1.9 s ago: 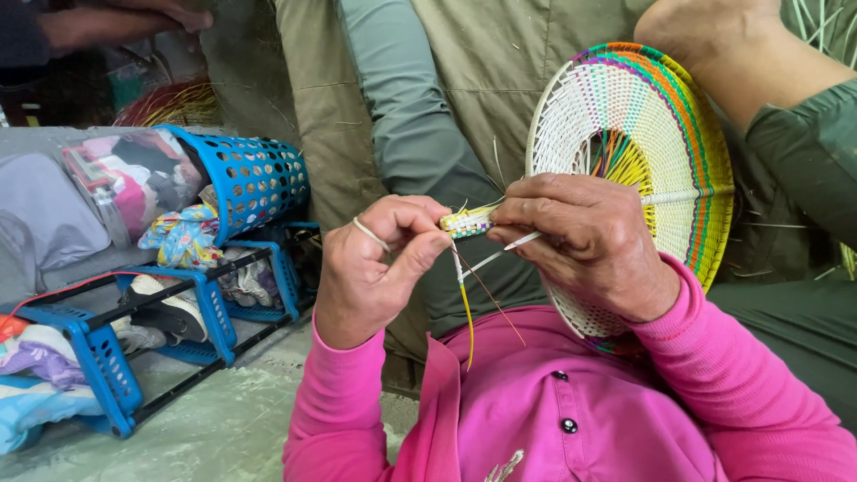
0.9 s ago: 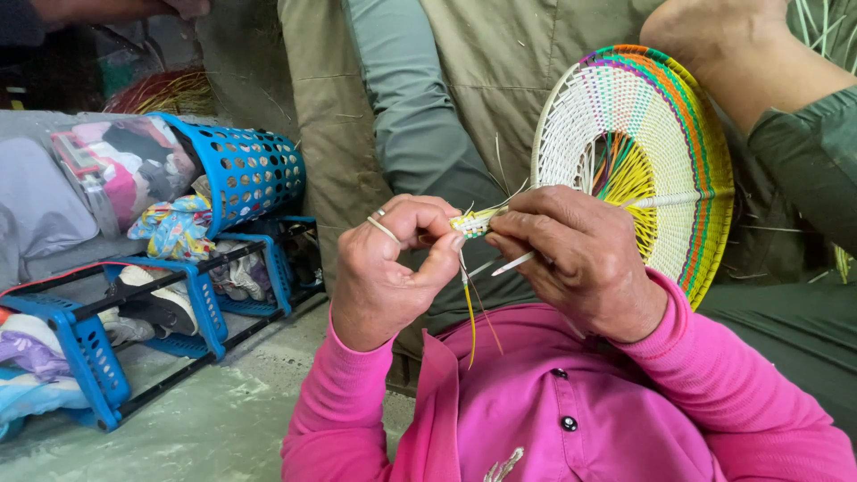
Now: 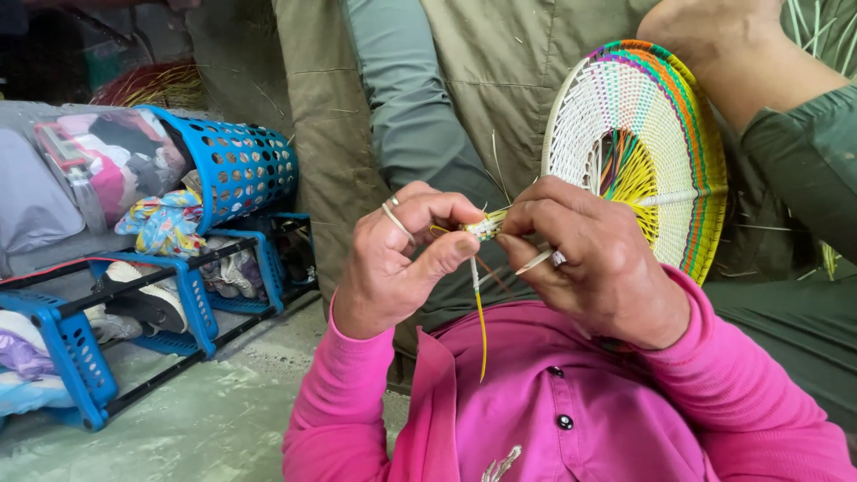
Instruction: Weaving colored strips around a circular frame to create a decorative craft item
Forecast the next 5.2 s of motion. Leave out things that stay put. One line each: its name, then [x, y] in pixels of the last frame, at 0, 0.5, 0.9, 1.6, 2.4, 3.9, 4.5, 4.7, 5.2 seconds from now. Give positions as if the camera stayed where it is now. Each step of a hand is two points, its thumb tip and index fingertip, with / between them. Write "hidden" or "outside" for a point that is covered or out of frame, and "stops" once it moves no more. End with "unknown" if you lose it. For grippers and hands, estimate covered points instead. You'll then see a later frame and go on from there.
thin pointed weaving stick: [546, 256] [576, 249] [608, 227] [524, 233] hidden hidden hidden hidden hidden
left hand: [474, 242]/[473, 219] [480, 259]/[478, 213] [487, 256]/[482, 213] [467, 228]/[472, 199] [484, 245]/[483, 207] [425, 288]/[436, 279] [466, 262]/[450, 251] [452, 259]/[445, 255] [454, 260]/[448, 257]
right hand: [514, 247]/[510, 237] [533, 235]/[534, 228] [583, 221]/[587, 220] [545, 241]/[538, 220] [548, 230]/[525, 216] [520, 248]/[514, 234] [512, 253]/[511, 229] [511, 251]/[509, 230] [513, 249]/[521, 234]

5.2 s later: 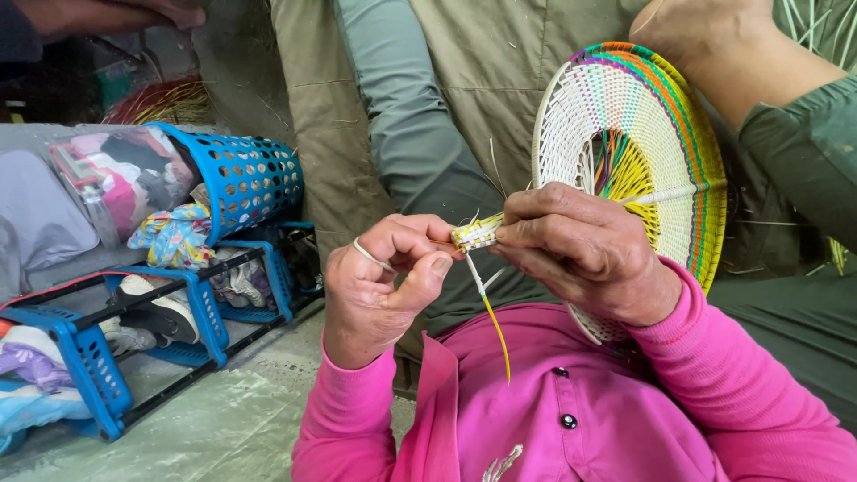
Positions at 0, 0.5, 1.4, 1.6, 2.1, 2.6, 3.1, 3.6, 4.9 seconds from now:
thin pointed weaving stick: hidden hidden hidden [528, 243] [541, 247] [541, 253] [539, 251] [529, 266] hidden
left hand: [443, 265]/[437, 261] [446, 263]/[435, 263] [468, 259]/[447, 253] [453, 264]/[440, 256] [469, 272]/[444, 237] [469, 255]/[453, 241] [460, 242]/[448, 240] [462, 247]/[451, 207] [509, 264]/[490, 209]
right hand: [501, 252]/[508, 237] [503, 253]/[513, 239] [501, 247]/[518, 237] [506, 245]/[512, 229] [506, 241]/[514, 222] [506, 241]/[510, 222] [503, 241]/[507, 223] [499, 240]/[503, 228] [577, 261]/[582, 222]

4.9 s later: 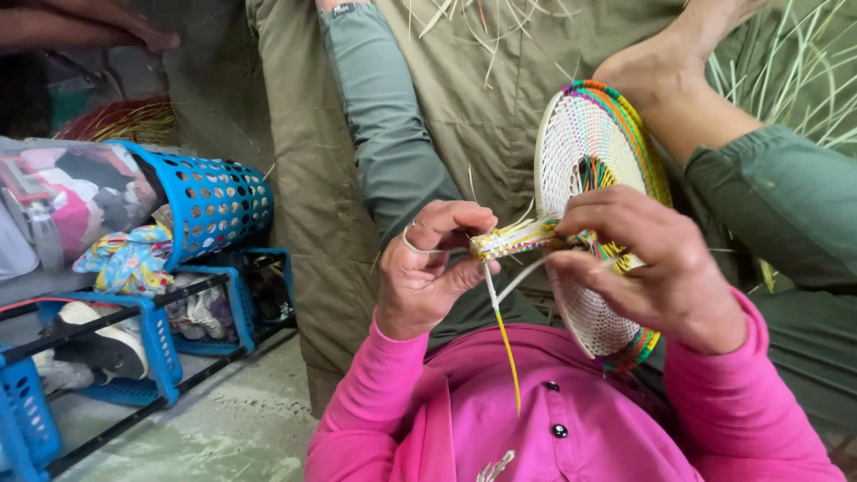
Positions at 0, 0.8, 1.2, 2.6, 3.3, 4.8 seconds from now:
round multicolored woven fan: [596, 208] [579, 168] [578, 168] [590, 165] [595, 166] [619, 158]
thin pointed weaving stick: hidden [573, 257] [563, 272] [564, 270] [564, 268] [578, 266]
left hand: [499, 268]/[485, 217] [530, 224]/[525, 186] [514, 232]/[521, 197] [506, 229]/[506, 195] [515, 236]/[511, 205] [506, 218]/[517, 195]
right hand: [559, 267]/[563, 231] [527, 231]/[539, 225] [522, 234]/[534, 249] [523, 211]/[537, 217] [533, 208]/[541, 224] [538, 209]/[542, 210]

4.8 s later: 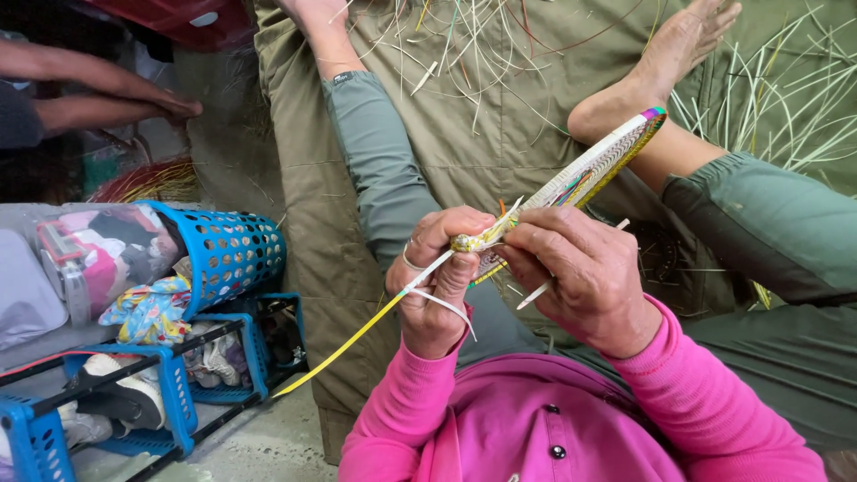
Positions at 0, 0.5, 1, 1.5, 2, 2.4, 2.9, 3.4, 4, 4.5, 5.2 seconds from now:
round multicolored woven fan: [568, 190] [574, 190] [572, 196] [577, 217] [585, 222] [594, 222] [594, 228] [598, 232] [595, 226] [598, 232] [598, 235]
thin pointed weaving stick: [544, 288] [547, 281] [532, 309] [545, 297] [544, 305] [523, 312] [535, 305] [541, 310] [510, 305] [531, 301] [547, 305]
left hand: [470, 248]/[482, 227] [474, 254]/[486, 232] [469, 260]/[488, 241] [449, 248]/[472, 230] [456, 258]/[485, 236] [484, 273]/[494, 236] [454, 261]/[480, 242] [459, 266]/[488, 243] [469, 251]/[482, 230] [461, 261]/[485, 239] [482, 263]/[492, 244]
right hand: [504, 238]/[507, 239] [505, 238]/[509, 238] [493, 265]/[494, 270] [509, 264]/[500, 260] [505, 247]/[508, 244] [500, 277]/[499, 271] [507, 248]/[504, 241] [505, 252]/[504, 259] [500, 271]/[506, 272] [510, 253]/[509, 270] [515, 260]/[511, 275]

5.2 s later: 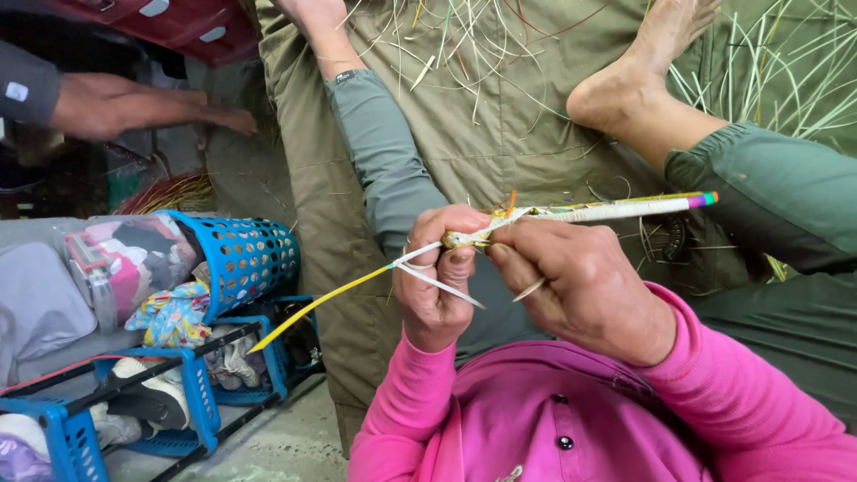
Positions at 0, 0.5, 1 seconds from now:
round multicolored woven fan: [581, 213] [560, 222] [544, 238]
thin pointed weaving stick: [534, 287] [552, 284] [551, 312]
right hand: [500, 243]/[497, 258] [501, 260]/[489, 277] [520, 262]/[512, 237]

